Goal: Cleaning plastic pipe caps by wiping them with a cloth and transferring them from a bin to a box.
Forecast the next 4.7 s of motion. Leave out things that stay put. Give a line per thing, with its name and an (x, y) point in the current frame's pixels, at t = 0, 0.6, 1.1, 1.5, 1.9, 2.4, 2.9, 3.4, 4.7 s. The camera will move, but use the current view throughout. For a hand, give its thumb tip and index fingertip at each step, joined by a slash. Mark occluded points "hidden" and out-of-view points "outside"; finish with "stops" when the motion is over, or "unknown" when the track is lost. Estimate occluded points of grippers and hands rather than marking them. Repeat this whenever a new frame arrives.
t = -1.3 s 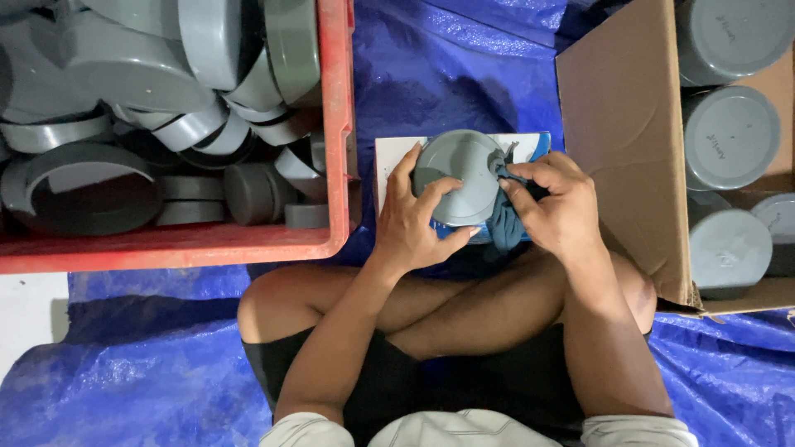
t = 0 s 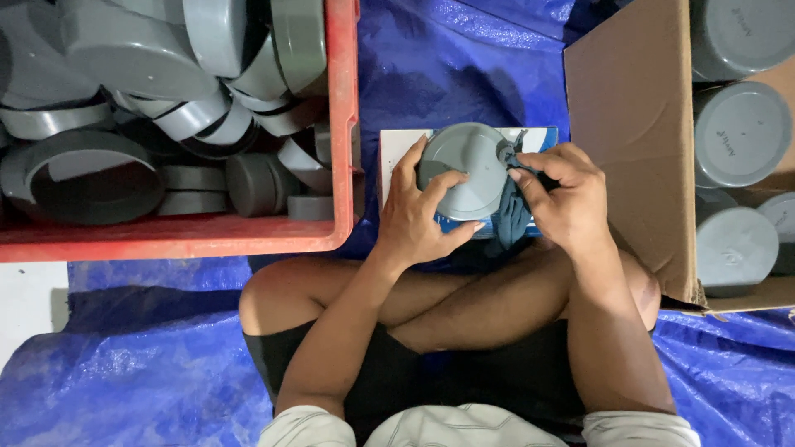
blue cloth: (512, 202) (513, 205) (505, 206) stops
left hand: (478, 224)/(464, 178) (477, 226)/(467, 181) (476, 228)/(460, 189) (482, 234)/(457, 190) (483, 228)/(451, 187) (486, 233)/(463, 177) (481, 230)/(466, 173) (487, 226)/(474, 173) (484, 224)/(474, 171)
right hand: (514, 171)/(517, 160) (514, 180)/(515, 170) (504, 189)/(505, 177) (501, 190)/(503, 180) (501, 189)/(500, 180) (492, 203)/(491, 196) (496, 196)/(495, 189) (495, 201)/(491, 195) (494, 182)/(503, 177)

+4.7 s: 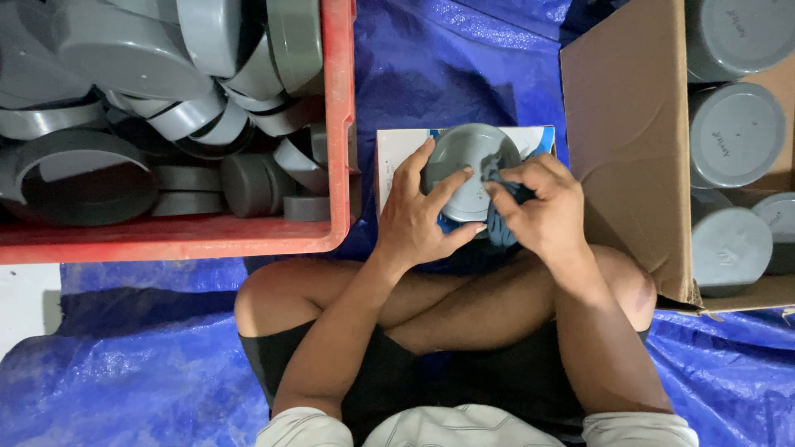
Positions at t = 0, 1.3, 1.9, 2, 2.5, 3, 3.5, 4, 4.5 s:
blue cloth: (499, 207) (487, 205) (488, 209) (485, 209) (483, 216) (492, 208) (479, 194) (481, 178) (474, 202)
left hand: (481, 224)/(471, 170) (477, 226)/(466, 167) (478, 228)/(466, 167) (476, 228)/(465, 168) (478, 228)/(472, 170) (482, 221)/(473, 180) (479, 226)/(463, 191) (480, 224)/(466, 173) (479, 226)/(461, 172)
right hand: (491, 182)/(500, 177) (475, 202)/(475, 183) (481, 194)/(476, 182) (474, 196)/(471, 186) (477, 215)/(472, 212) (501, 222)/(506, 188) (467, 215)/(470, 176) (496, 196)/(488, 162) (482, 210)/(471, 190)

